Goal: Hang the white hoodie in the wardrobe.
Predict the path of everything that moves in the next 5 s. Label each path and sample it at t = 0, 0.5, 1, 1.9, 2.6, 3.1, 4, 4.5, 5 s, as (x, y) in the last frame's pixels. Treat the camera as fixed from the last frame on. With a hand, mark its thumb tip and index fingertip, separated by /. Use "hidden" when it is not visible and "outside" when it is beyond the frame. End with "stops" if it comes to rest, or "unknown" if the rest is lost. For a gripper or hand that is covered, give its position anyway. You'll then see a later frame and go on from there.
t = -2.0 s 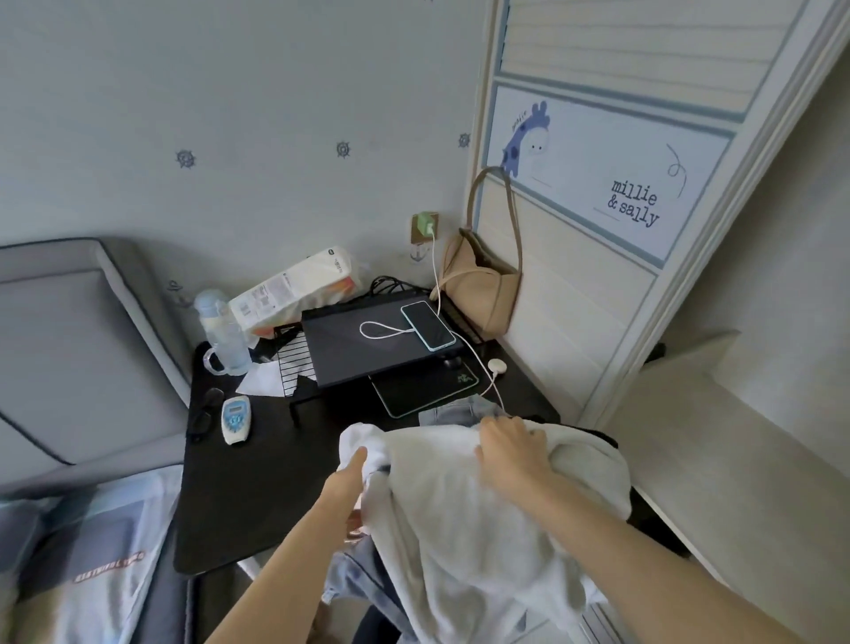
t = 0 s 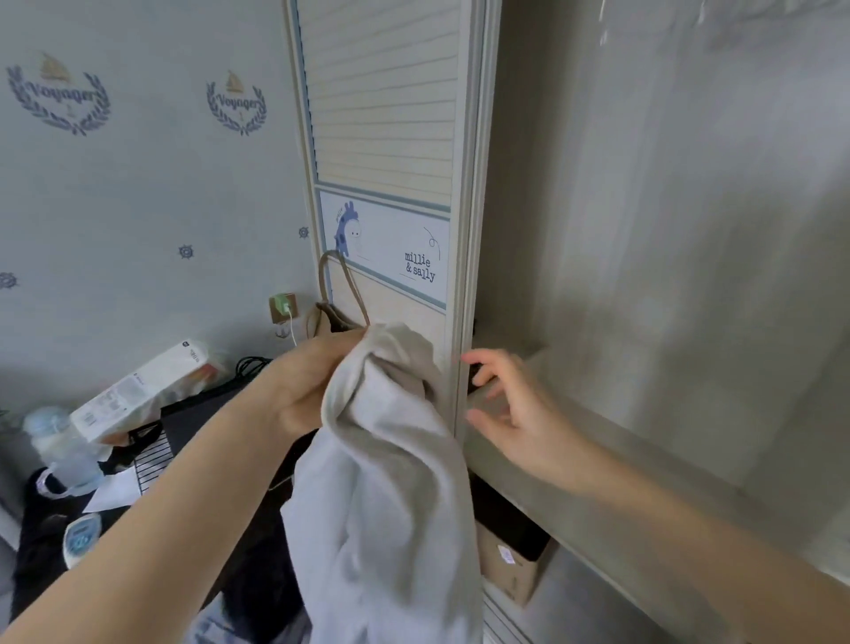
white hoodie: (385, 505) (451, 405) (662, 429) (687, 395) (648, 267) (648, 252) (636, 154) (659, 155) (656, 160)
left hand: (393, 329)/(400, 352) (428, 211)/(458, 204) (628, 328)/(615, 365) (747, 175)/(730, 166) (587, 144)/(576, 164) (599, 152)/(599, 165) (676, 84)/(662, 89) (681, 107)/(693, 110) (692, 117)/(673, 124)
right hand: (462, 410)/(459, 358) (606, 277)/(593, 293) (688, 172)/(669, 175) (777, 283)/(762, 235) (775, 98)/(767, 120) (738, 179)/(762, 174) outside outside outside

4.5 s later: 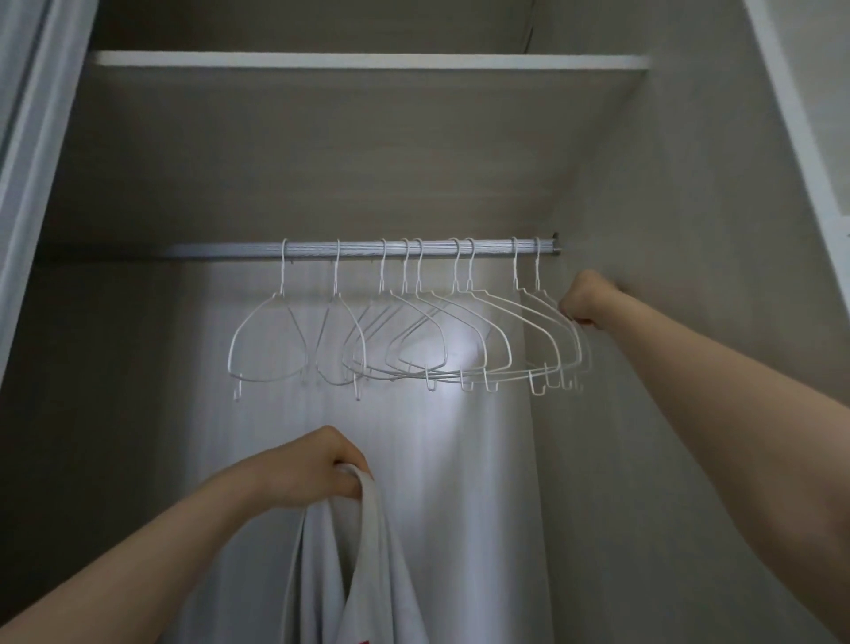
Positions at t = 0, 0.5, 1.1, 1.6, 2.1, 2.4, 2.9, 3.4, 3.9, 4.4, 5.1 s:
white hoodie: (352, 571) (354, 592) outside outside outside outside outside outside outside outside outside
white wire hanger: (552, 335) (571, 311) (634, 519) outside outside outside (423, 607) (303, 615) (404, 599) (421, 520) (412, 543)
left hand: (360, 491)/(377, 495) (385, 516)/(360, 523) (338, 532)/(310, 566) (319, 586)/(307, 614) (355, 571)/(354, 589) (419, 490)/(434, 521) (392, 453)/(382, 485) (284, 484)/(262, 537) (382, 527)/(329, 586) (215, 536)/(191, 587) (282, 537)/(237, 580)
right hand: (569, 310)/(570, 310) (586, 280)/(590, 290) (615, 470)/(626, 494) outside outside outside outside outside (533, 557)/(532, 586) (610, 544)/(618, 577) (555, 564)/(513, 532)

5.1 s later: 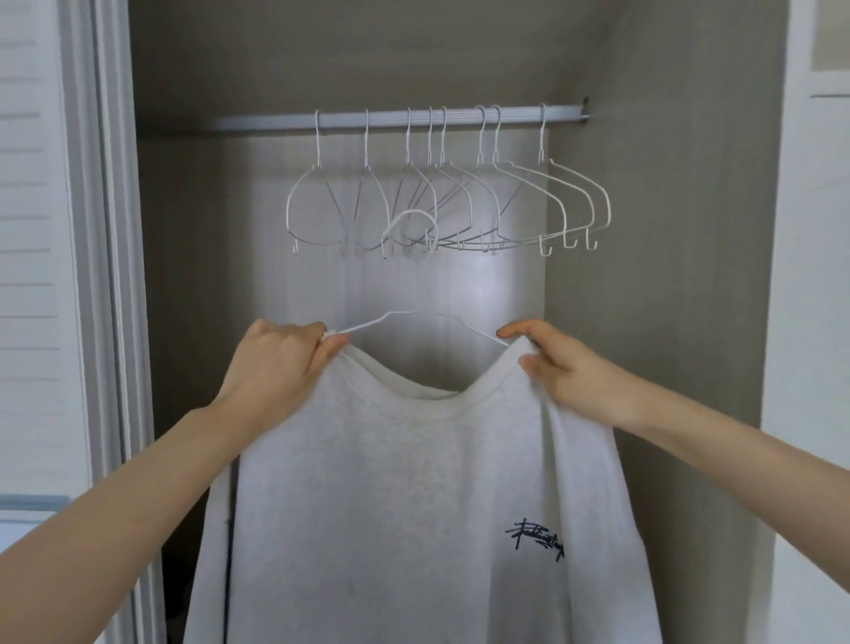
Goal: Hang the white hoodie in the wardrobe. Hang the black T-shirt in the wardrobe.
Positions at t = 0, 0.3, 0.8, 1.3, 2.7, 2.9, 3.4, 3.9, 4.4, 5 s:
white hoodie: (425, 505) (419, 489) (531, 481) (673, 457) (611, 403) (602, 369) (594, 301) (574, 329) (565, 388) (577, 446)
white wire hanger: (428, 345) (416, 341) (510, 340) (626, 276) (628, 196) (617, 172) (589, 134) (566, 185) (574, 177) (574, 177)
left hand: (341, 328)/(314, 357) (328, 328)/(318, 354) (466, 345)/(472, 344) (754, 390)/(716, 343) (610, 343)/(638, 292) (597, 314)/(602, 276) (575, 264)/(577, 239) (574, 327)/(573, 300) (552, 379)/(558, 322) (449, 470)/(449, 422)
right hand: (522, 355)/(496, 335) (539, 373)/(541, 384) (587, 317)/(559, 347) (694, 239)/(675, 257) (690, 152)/(675, 180) (669, 127)/(654, 155) (628, 88)/(634, 101) (594, 169)/(600, 182) (590, 245)/(592, 211) (465, 354)/(459, 312)

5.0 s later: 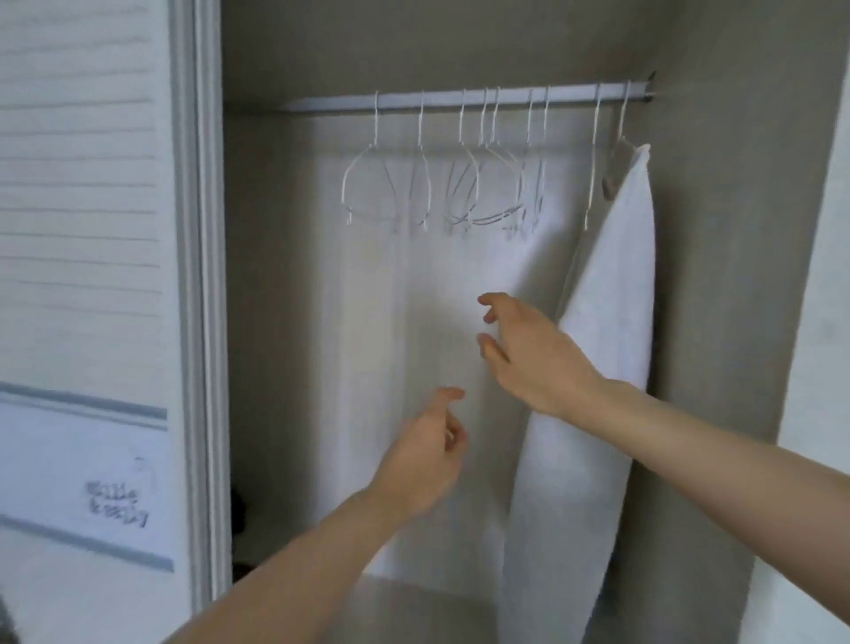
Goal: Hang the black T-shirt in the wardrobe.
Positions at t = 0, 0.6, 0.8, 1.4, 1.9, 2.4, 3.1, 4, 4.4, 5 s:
black T-shirt: hidden outside outside outside hidden hidden outside outside outside (388, 582)
left hand: (461, 435)/(465, 392) outside outside unknown
right hand: (483, 330)/(482, 291) outside outside outside outside outside (553, 460)/(521, 452) (517, 491)/(516, 482) (488, 465)/(472, 481) (485, 432)/(483, 439)

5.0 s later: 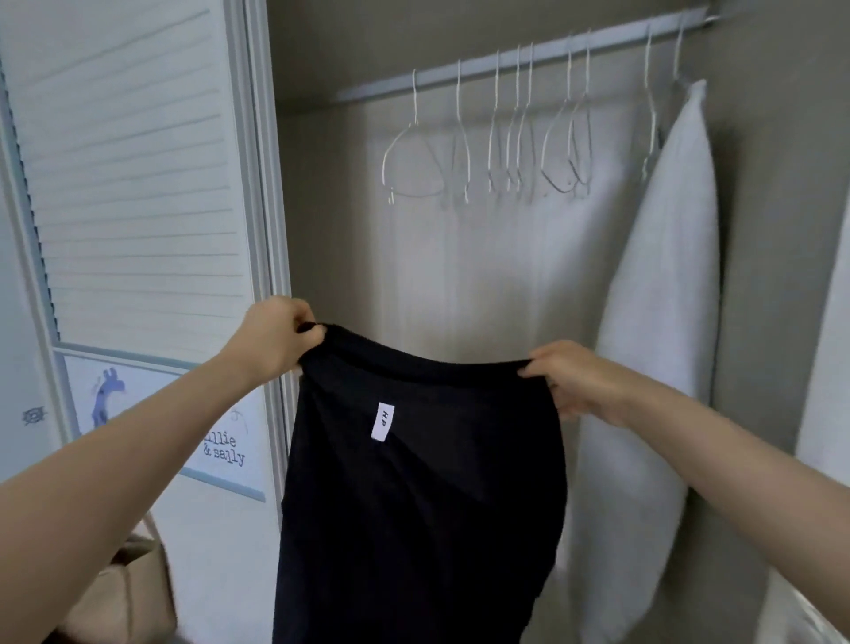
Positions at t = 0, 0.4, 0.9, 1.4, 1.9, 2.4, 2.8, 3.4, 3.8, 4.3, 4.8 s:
black T-shirt: (425, 491) (476, 459) (475, 456) (429, 429) (486, 461) (475, 449) (454, 398) (432, 328) (441, 301) (431, 313) (409, 427)
white wire hanger: (651, 133) (651, 133) (651, 133) (651, 133) (651, 133) (651, 133) (651, 133) (651, 133) (641, 132) (636, 118) (611, 312)
left hand: (319, 328)/(308, 342) (353, 382)/(358, 377) (471, 327)/(470, 337) (388, 298)/(396, 297) (401, 354)/(394, 365) (423, 356)/(429, 369) (388, 306)/(401, 307) (458, 231)/(448, 249) (460, 234)/(447, 251) (449, 248)/(437, 264) (436, 324)/(427, 335)
right hand: (518, 378)/(514, 384) (509, 318)/(501, 326) (503, 332)/(492, 316) (525, 402)/(536, 419) (486, 322)/(490, 328) (522, 343)/(521, 324) (574, 366)/(574, 364) (632, 81)/(634, 75) (650, 109)/(662, 105) (633, 102)/(637, 105) (617, 304)/(601, 287)

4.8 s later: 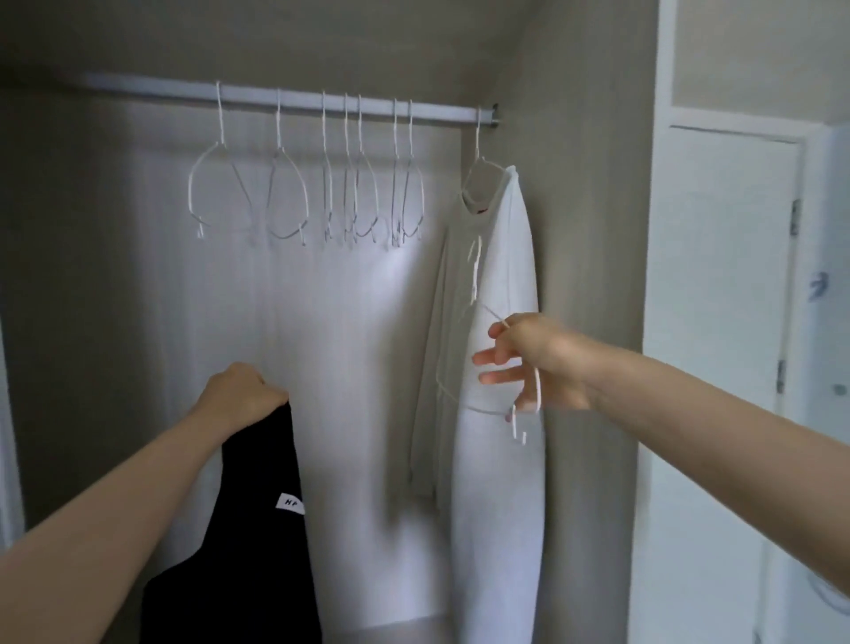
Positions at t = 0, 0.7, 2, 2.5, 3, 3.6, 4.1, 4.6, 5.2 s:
black T-shirt: (252, 551) (256, 613) (323, 557) (341, 556) (330, 580) (413, 571) (395, 568) (386, 552) (531, 480)
white wire hanger: (489, 365) (450, 435) (394, 431) (399, 376) (294, 433) (368, 425) (378, 389) (364, 386) (491, 332)
left hand: (277, 396)/(264, 413) (266, 427)/(251, 441) (358, 341)/(342, 371) (345, 298)/(356, 331) (261, 346)/(265, 382) (361, 371)/(368, 398) (263, 374)/(256, 404) (258, 382)/(250, 412) (409, 416)/(416, 387)
right hand: (500, 359)/(486, 344) (528, 400)/(525, 405) (502, 398)/(451, 436) (371, 542)/(336, 523) (466, 533)/(451, 523) (458, 388)/(457, 409) (517, 384)/(497, 374) (478, 393)/(472, 428) (571, 311)/(563, 327)

